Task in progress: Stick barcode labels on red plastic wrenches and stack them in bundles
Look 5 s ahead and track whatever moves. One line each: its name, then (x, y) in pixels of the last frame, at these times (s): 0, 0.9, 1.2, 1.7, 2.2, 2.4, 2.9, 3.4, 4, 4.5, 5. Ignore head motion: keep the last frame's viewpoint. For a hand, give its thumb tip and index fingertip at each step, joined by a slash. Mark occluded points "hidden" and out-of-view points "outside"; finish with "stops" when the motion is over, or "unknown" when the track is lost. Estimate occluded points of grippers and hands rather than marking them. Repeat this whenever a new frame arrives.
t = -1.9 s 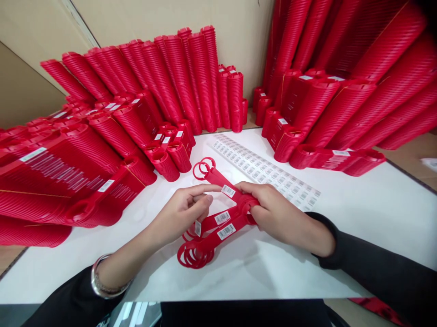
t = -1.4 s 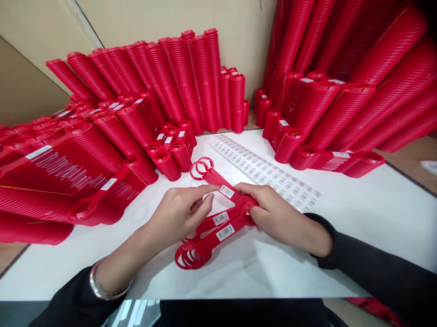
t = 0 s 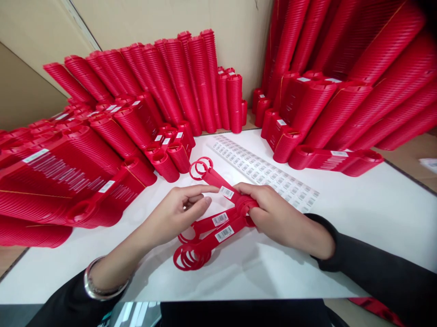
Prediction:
small bunch of red plastic wrenches: (221, 222) (219, 225) (218, 229) (218, 228) (217, 222) (221, 220) (231, 209) stops
left hand: (212, 198)/(220, 192) (214, 202)/(216, 188) (216, 202)/(214, 187) (217, 201)/(215, 195) (217, 197)/(217, 201) (218, 193)/(218, 200) (227, 188)/(229, 191) (228, 189)/(232, 190) (230, 187)/(230, 190) (231, 189)/(234, 193) (229, 194)/(238, 199)
right hand: (251, 211)/(229, 207) (250, 215)/(228, 212) (249, 218)/(227, 215) (248, 218)/(229, 216) (242, 214)/(229, 212) (242, 212)/(229, 209) (247, 206)/(236, 201) (248, 203)/(235, 196) (249, 202)/(231, 194) (249, 203)/(232, 196) (249, 203)/(235, 198)

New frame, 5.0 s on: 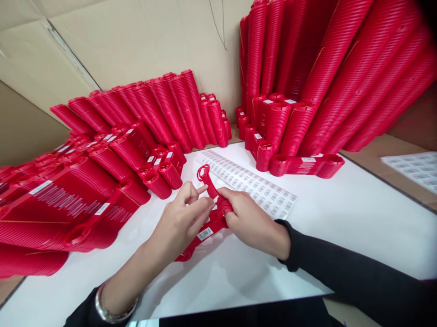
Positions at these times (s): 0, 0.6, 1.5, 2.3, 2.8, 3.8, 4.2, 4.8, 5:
small bunch of red plastic wrenches: (214, 218) (206, 223) (204, 226) (205, 230) (203, 231) (203, 225) stops
left hand: (209, 206)/(217, 209) (203, 196)/(204, 197) (205, 198)/(205, 199) (209, 200)/(202, 198) (205, 197)/(201, 199) (200, 196)/(199, 200) stops
right hand: (230, 212)/(217, 208) (229, 216)/(211, 211) (227, 219)/(208, 212) (228, 222)/(210, 217) (228, 222)/(210, 217) (229, 217)/(213, 213) stops

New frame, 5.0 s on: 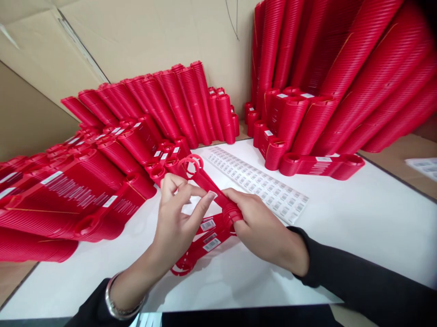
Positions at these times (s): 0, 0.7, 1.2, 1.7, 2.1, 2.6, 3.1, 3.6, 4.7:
small bunch of red plastic wrenches: (212, 225) (212, 226) (212, 228) (214, 224) (219, 216) (211, 223) (211, 224) (211, 227) (205, 243)
left hand: (209, 195)/(208, 199) (211, 194)/(210, 196) (215, 197)/(209, 195) (210, 197)/(212, 197) (211, 200)/(213, 202) (215, 192)/(212, 196) (215, 195)/(213, 195) (215, 194)/(208, 193) (211, 200)/(197, 188)
right hand: (237, 216)/(222, 213) (235, 218)/(220, 213) (237, 220)/(218, 213) (237, 216)/(224, 213) (239, 211)/(226, 206) (237, 216)/(226, 213) (238, 218)/(227, 215) (237, 219)/(219, 214) (241, 228)/(207, 214)

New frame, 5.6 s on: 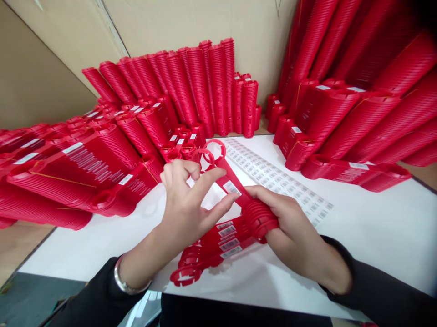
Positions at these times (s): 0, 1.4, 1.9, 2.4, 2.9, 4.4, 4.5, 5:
small bunch of red plastic wrenches: (229, 233) (229, 229) (228, 230) (226, 243) (230, 217) (236, 194) stops
left hand: (233, 193)/(224, 174) (232, 184)/(225, 176) (231, 184)/(227, 179) (225, 178)/(221, 161) (213, 179)/(208, 175) (228, 218)/(234, 188) (228, 213)/(230, 190) (223, 201)/(225, 179)
right hand: (265, 226)/(232, 203) (260, 222)/(236, 209) (260, 224)/(234, 207) (263, 233)/(231, 220) (266, 208)/(238, 192) (268, 196)/(251, 183) (268, 196)/(251, 183) (264, 197)/(249, 189)

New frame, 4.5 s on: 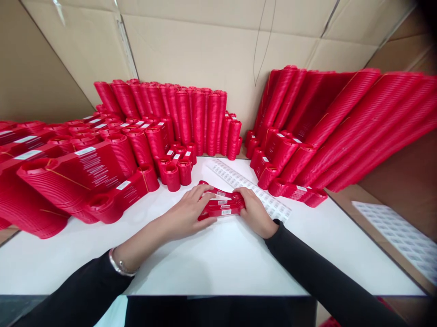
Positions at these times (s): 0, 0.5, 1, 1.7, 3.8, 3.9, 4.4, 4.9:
long sheet of barcode labels: (247, 185) (247, 185) (247, 185) (247, 185) (226, 205) (225, 205) (224, 207) (230, 206)
left hand: (215, 218)/(218, 200) (211, 210)/(214, 192) (209, 214)/(207, 205) (216, 219)/(215, 211) (235, 196)/(242, 201) (234, 197)/(244, 201) (232, 202)/(239, 200) (260, 189)/(255, 189)
right hand: (245, 207)/(233, 196) (242, 207)/(232, 201) (233, 214)/(229, 199) (227, 212)/(227, 218) (317, 177)/(307, 176) (312, 182)/(300, 179) (242, 206)/(240, 204) (259, 188)/(259, 192)

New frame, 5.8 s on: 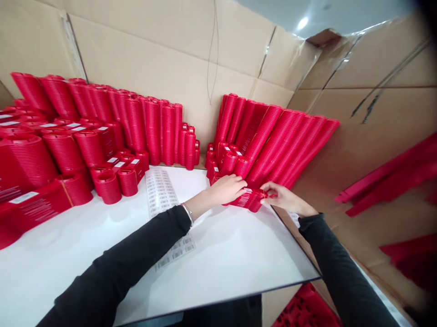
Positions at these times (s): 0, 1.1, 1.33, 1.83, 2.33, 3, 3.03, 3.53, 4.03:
banded bundle of red plastic wrenches: (244, 197) (241, 201) (243, 202) (245, 201) (226, 168) (254, 133) (251, 136) (245, 142) (243, 140)
left hand: (246, 189)/(246, 189) (240, 193)/(241, 195) (238, 193)/(240, 195) (233, 186)/(236, 180) (205, 149)/(209, 148) (200, 154)/(201, 150) (200, 155)/(202, 151) (221, 178)/(223, 160) (227, 174)/(228, 156)
right hand: (261, 201)/(261, 192) (247, 216)/(246, 204) (250, 219)/(248, 205) (256, 214)/(261, 197) (246, 169)/(243, 162) (263, 137)/(273, 136) (260, 138)/(270, 137) (244, 141)/(258, 140) (241, 142)/(256, 138)

